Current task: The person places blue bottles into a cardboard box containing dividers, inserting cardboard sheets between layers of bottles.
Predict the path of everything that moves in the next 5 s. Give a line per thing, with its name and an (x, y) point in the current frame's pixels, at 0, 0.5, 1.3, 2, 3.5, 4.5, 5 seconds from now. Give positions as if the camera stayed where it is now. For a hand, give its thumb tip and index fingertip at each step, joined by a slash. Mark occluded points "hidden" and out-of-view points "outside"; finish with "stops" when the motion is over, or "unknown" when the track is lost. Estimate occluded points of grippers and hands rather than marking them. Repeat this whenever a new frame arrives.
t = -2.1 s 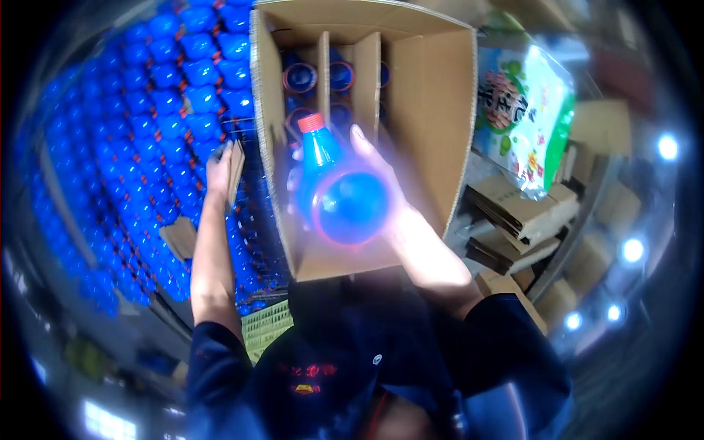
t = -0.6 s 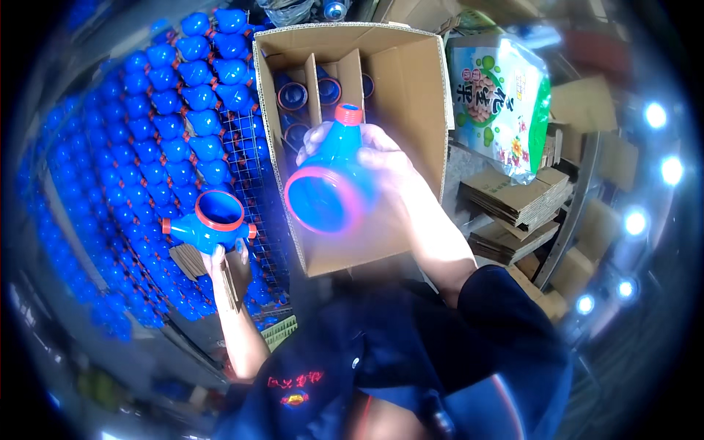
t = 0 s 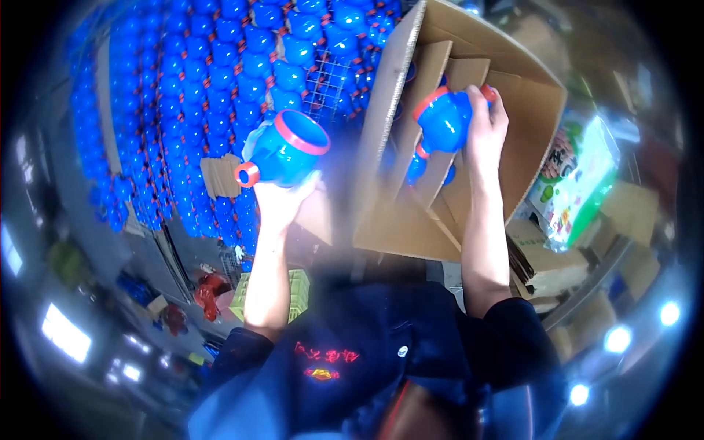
blue bottle with red rims: (449, 121) (425, 114) (392, 106) stops
blue bottle with red rims: (286, 151) (269, 160) (462, 131) (428, 136) (431, 117) stops
blue bottle with red rims: hidden hidden (328, 39) (294, 110) (470, 139) (473, 130) (473, 130)
bunch of small cardboard sheets: (313, 214) (300, 213) (338, 72) (263, 174) (312, 168) (335, 121) (353, 107)
left hand: (315, 177)/(271, 141) (299, 174)/(249, 142) (349, 52)/(314, 50) (256, 131)/(282, 114) (286, 155)/(303, 142) (320, 119)/(315, 101) (323, 80)/(337, 63)
right hand: (472, 88)/(470, 89) (385, 90)/(397, 81) (498, 122)/(494, 120) (430, 97)/(438, 89) (479, 107)/(475, 102) (399, 113)/(402, 101) (440, 93)/(446, 82)

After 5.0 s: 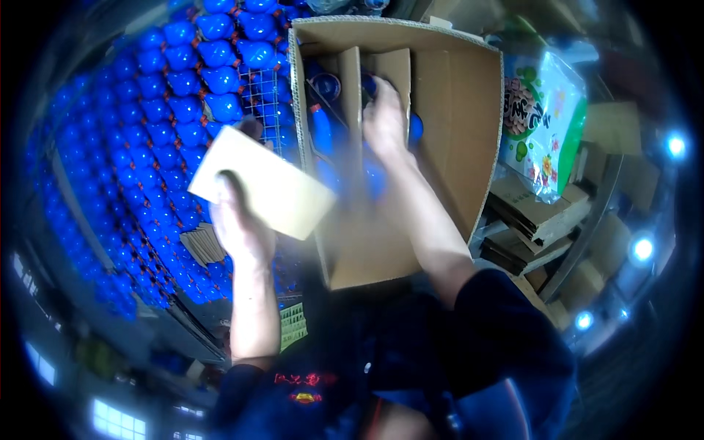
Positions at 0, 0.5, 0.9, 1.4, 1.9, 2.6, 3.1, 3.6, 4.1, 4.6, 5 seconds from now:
blue bottle with red rims: (259, 55) (259, 55) (249, 72) (334, 194) (414, 161) (379, 161) (343, 115) (323, 90) stops
blue bottle with red rims: (259, 26) (259, 26) (259, 26) (259, 26) (235, 84) (209, 208) (230, 210) (368, 228) hidden hidden hidden
blue bottle with red rims: hidden (250, 4) (250, 4) (250, 4) (250, 4) (250, 4) (250, 4) (250, 4) (250, 4) (242, 12) (218, 115)
left hand: (218, 178)/(234, 139) (256, 82)/(261, 85) (252, 85)/(265, 87) (275, 228)/(293, 227) (247, 56)/(255, 64) (248, 214)/(253, 222) (265, 231)/(266, 226) (377, 307)/(398, 294) (240, 60)/(244, 57) (241, 23)/(253, 28) (207, 152)/(225, 179)
right hand: (365, 102)/(367, 88) (413, 97)/(421, 89) (401, 99)/(406, 97) (432, 127)/(385, 114) (439, 137)/(413, 126) (394, 118)/(396, 120) (310, 68)/(322, 59) (399, 160)/(353, 180) (356, 70)/(365, 66) (343, 78)/(356, 77) (358, 68)/(369, 59)

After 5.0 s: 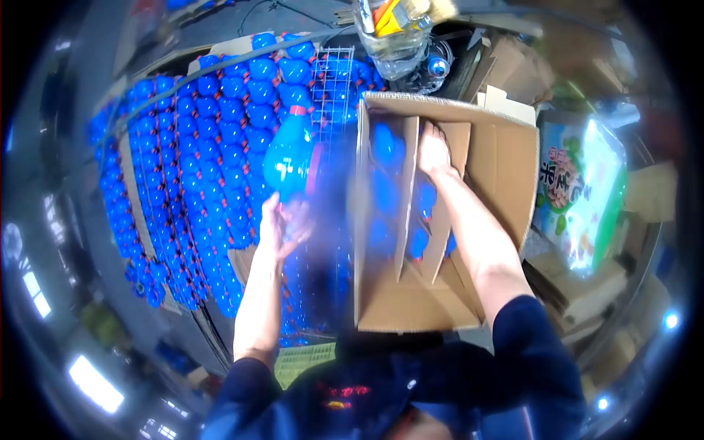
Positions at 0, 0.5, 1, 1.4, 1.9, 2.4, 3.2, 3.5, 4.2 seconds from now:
blue bottle with red rims: (292, 159) (483, 281) (499, 195) (457, 133) hidden hidden hidden hidden (465, 184)
long cardboard strip: hidden hidden hidden hidden hidden hidden (545, 71) (572, 109) (406, 232)
long cardboard strip: hidden hidden hidden hidden hidden hidden (542, 72) (569, 110) (325, 273)
left hand: (274, 186)/(286, 213) (428, 297)/(436, 333) (478, 170)/(495, 168) (456, 199)/(454, 195) (427, 237)/(444, 214) (371, 196)/(381, 177) (366, 196)/(364, 187) (439, 208)/(435, 186) (322, 327)/(352, 319)
right hand: (416, 133)/(426, 125) (518, 239)/(487, 233) (503, 192)/(521, 179) (449, 130)/(462, 126) (469, 135)/(468, 133) (549, 92)/(547, 86) (556, 72)/(559, 74) (589, 190)/(599, 188) (410, 258)/(414, 251)

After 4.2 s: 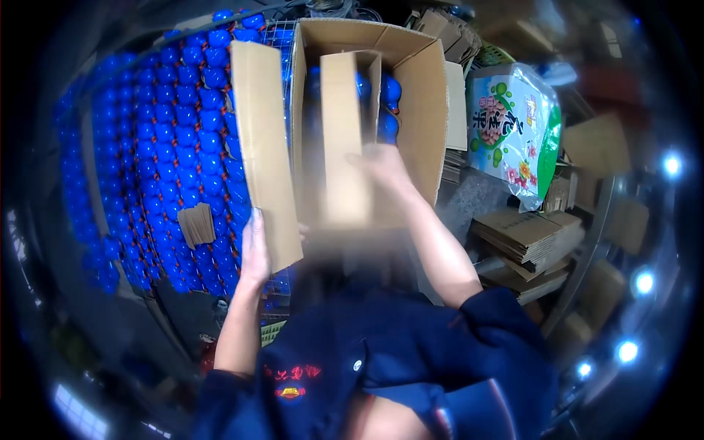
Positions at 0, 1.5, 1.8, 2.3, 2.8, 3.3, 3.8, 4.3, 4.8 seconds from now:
blue bottle with red rims: hidden hidden hidden (232, 292) (261, 276) (282, 306) (290, 293) (297, 281) (333, 155)
blue bottle with red rims: hidden hidden hidden (234, 294) (234, 294) (234, 294) (243, 291) (284, 303) (255, 262)
long cardboard strip: (342, 137) hidden hidden hidden hidden hidden hidden (318, 105) (318, 105)
long cardboard strip: (267, 154) hidden hidden hidden hidden hidden hidden (348, 104) (348, 104)
bunch of small cardboard sheets: (197, 224) (190, 227) (179, 229) (255, 274) (286, 294) (290, 330) (273, 302) (310, 335) (292, 325)
left hand: (263, 209)/(294, 211) (209, 224)/(184, 228) (189, 232)/(176, 229) (259, 285)/(262, 268) (272, 283)/(270, 286) (280, 316)/(284, 312) (257, 294)/(260, 300) (291, 315)/(306, 317) (284, 285)/(299, 281)
right hand: (347, 158)/(352, 159) (342, 173)/(356, 141) (298, 197)/(299, 170) (265, 280)/(259, 256) (312, 287)/(305, 268) (268, 283)/(271, 293) (286, 261)/(274, 276) (292, 250)/(280, 261) (319, 127)/(329, 122)

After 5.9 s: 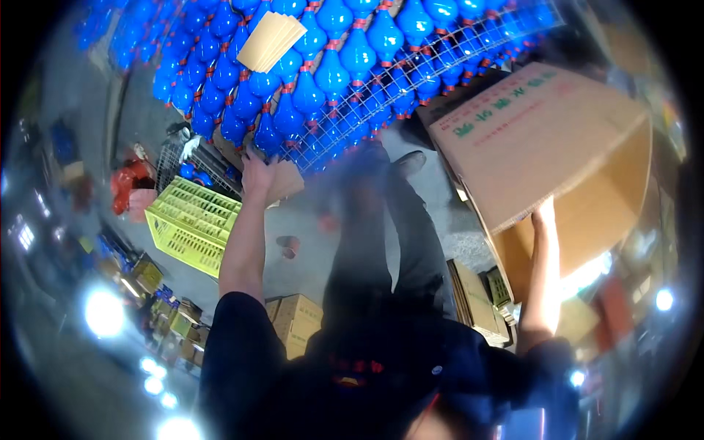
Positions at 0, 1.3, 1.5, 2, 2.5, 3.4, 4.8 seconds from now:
blue bottle with red rims: (268, 134) (516, 300) (567, 254) (507, 213) (511, 218) (520, 228) (520, 228)
bunch of small cardboard sheets: (285, 181) (427, 346) (417, 317) (408, 260) (496, 163) (558, 175) (289, 179)
small cardboard sheet: hidden hidden hidden hidden (588, 210) (509, 145) (509, 145)
left hand: (280, 153)/(253, 140) (496, 311)/(499, 276) (438, 273)/(446, 281) (407, 262)/(417, 247) (518, 177)/(511, 133) (583, 167)/(564, 151) (289, 151)/(300, 162)
right hand: (537, 175)/(536, 169) (570, 309)/(560, 284) (595, 249)/(585, 233) (532, 191)/(523, 193) (590, 211)/(577, 200) (522, 163)/(531, 158) (342, 143)/(342, 130)

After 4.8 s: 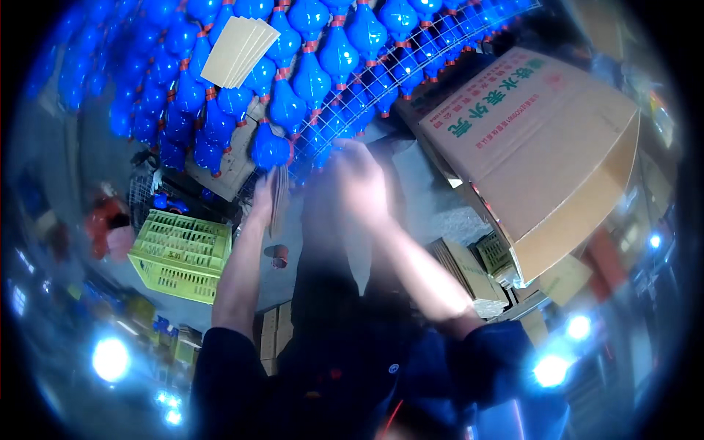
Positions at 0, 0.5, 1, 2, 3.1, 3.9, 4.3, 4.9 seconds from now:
blue bottle with red rims: (269, 148) (365, 180) (502, 271) (566, 146) (566, 146) (566, 146) (566, 146) hidden
blue bottle with red rims: (287, 107) (296, 105) (368, 231) (598, 258) (533, 167) (521, 143) (521, 143) hidden
blue bottle with red rims: (311, 79) (311, 79) (311, 79) (311, 79) (377, 145) (534, 179) (571, 194) (571, 194)
bunch of small cardboard sheets: (278, 198) (299, 156) (291, 289) (509, 314) (361, 233) (478, 301) (585, 178) (608, 119)
left hand: (274, 169)/(286, 177) (302, 124)/(300, 125) (321, 246)/(322, 251) (534, 268)/(521, 255) (392, 189)/(358, 120) (490, 303)/(479, 269) (592, 196)/(578, 159) (612, 146)/(600, 104)
right hand: (343, 161)/(339, 146) (403, 133)/(362, 144) (556, 240)/(502, 221) (610, 214)/(594, 206) (554, 146)/(561, 138) (557, 158)/(553, 156) (605, 192)/(587, 176) (611, 146)/(600, 135)

